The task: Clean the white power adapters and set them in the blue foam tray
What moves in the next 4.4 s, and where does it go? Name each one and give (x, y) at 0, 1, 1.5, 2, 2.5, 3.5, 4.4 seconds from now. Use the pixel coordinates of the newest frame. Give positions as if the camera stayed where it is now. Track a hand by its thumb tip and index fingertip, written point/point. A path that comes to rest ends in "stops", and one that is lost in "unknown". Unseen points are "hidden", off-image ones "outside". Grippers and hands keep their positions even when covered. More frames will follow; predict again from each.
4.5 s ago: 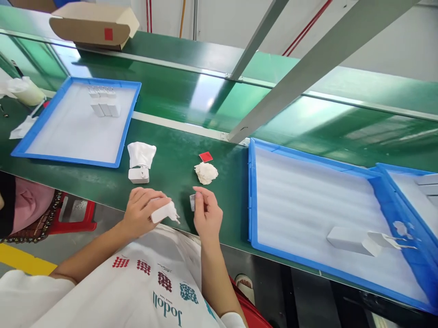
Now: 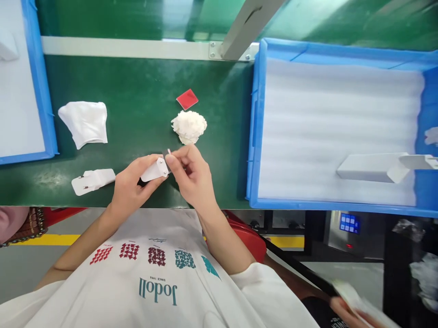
white power adapter: (155, 169) (157, 169) (157, 165) (154, 167) (154, 171) (107, 191) (106, 210)
white power adapter: (93, 181) (93, 181) (93, 181) (93, 181) (93, 181) (94, 181) (85, 197)
red and gray square pad: (169, 154) (171, 160) (168, 147) (187, 161) (182, 161) (179, 161) (178, 162)
left hand: (163, 174)/(163, 159) (164, 174)/(165, 159) (166, 175)/(165, 159) (165, 175)/(161, 158) (164, 178)/(160, 158) (113, 197)/(76, 181) (105, 225)/outside
right hand: (168, 155)/(173, 166) (171, 160)/(176, 169) (168, 160)/(174, 171) (191, 158)/(192, 165) (184, 160)/(184, 164) (171, 167)/(174, 163) (170, 168)/(174, 162)

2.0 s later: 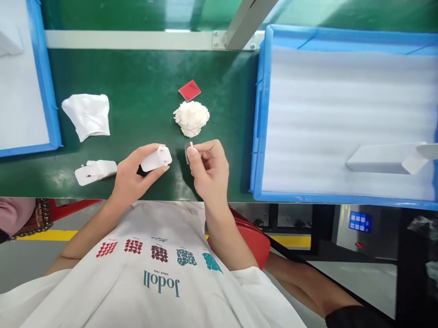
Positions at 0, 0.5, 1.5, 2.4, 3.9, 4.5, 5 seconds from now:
white power adapter: (156, 159) (156, 163) (109, 184) (109, 201) hidden hidden hidden
white power adapter: (96, 172) (96, 172) (97, 173) (87, 186) hidden hidden hidden
white power adapter: (385, 159) (385, 159) (385, 159) (385, 159) (385, 159) (385, 159) (359, 141)
red and gray square pad: (189, 152) (184, 153) (181, 153) (180, 154) (212, 136) (203, 140) (203, 140)
left hand: (167, 166)/(162, 149) (166, 168)/(161, 148) (115, 189)/(79, 170) (107, 212)/outside unknown
right hand: (192, 147)/(194, 155) (185, 150)/(186, 154) (172, 157)/(176, 154) (171, 159)/(175, 154) (212, 137)/(211, 121) (404, 141)/outside (343, 152)/(365, 135)

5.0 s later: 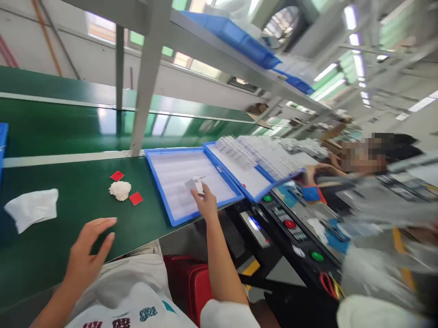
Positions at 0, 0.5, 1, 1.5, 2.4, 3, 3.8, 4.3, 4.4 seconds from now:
white power adapter: (196, 186) (103, 227) (91, 236) (94, 235) (85, 236) (84, 236) (92, 245) (84, 236) (83, 235)
left hand: (115, 232)/(119, 219) (103, 242)/(93, 218) (76, 250)/(68, 225) outside outside (88, 242)/(83, 220) (87, 241)/(94, 227) (84, 242)/(86, 224) (84, 242)/(85, 224)
right hand: (193, 191)/(197, 184) (101, 241)/(94, 224) (79, 237)/(87, 225) (81, 236)/(90, 225) (87, 232)/(85, 226) (91, 232)/(91, 233) (120, 204)/(121, 208) (115, 205)/(115, 192) (108, 216)/(106, 201)

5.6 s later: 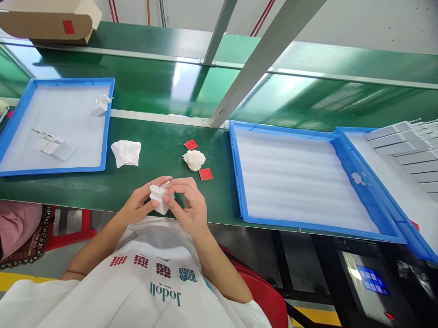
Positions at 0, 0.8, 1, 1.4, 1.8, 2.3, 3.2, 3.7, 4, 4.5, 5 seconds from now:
white power adapter: (159, 197) (154, 194) (152, 190) (143, 188) (155, 188) stops
red and gray square pad: (205, 174) (205, 175) (205, 175) (205, 175) (191, 183) (170, 198) (172, 213) (175, 211) (182, 197) (169, 183) (169, 187)
left hand: (159, 202)/(168, 179) (158, 210)/(153, 177) (157, 203)/(151, 175) (149, 200)/(146, 175) (162, 194)/(161, 181) (169, 203)/(168, 202) (169, 226)/(175, 198) (175, 210)/(175, 212) (157, 198)/(154, 187) (163, 196)/(161, 186) (163, 195)/(163, 186)
right hand: (166, 193)/(165, 194) (195, 157)/(196, 157) (195, 156)/(198, 152) (198, 178)/(207, 172) (200, 178)/(197, 179) (174, 210)/(171, 211) (182, 215)/(174, 219) (174, 217)/(168, 205) (179, 194)/(174, 193) (168, 184)/(163, 180) (168, 186)/(173, 189)

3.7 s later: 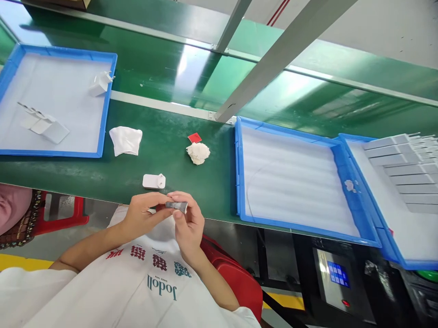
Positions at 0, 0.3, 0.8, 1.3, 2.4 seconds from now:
red and gray square pad: (176, 206) (184, 191) (171, 175) (171, 179) (171, 179)
left hand: (176, 205)/(175, 207) (157, 191)/(155, 180) (162, 189)/(161, 179) stops
right hand: (175, 212)/(169, 199) (180, 188)/(175, 187) (169, 177)/(164, 173) (170, 179)/(174, 183) (170, 176)/(173, 180)

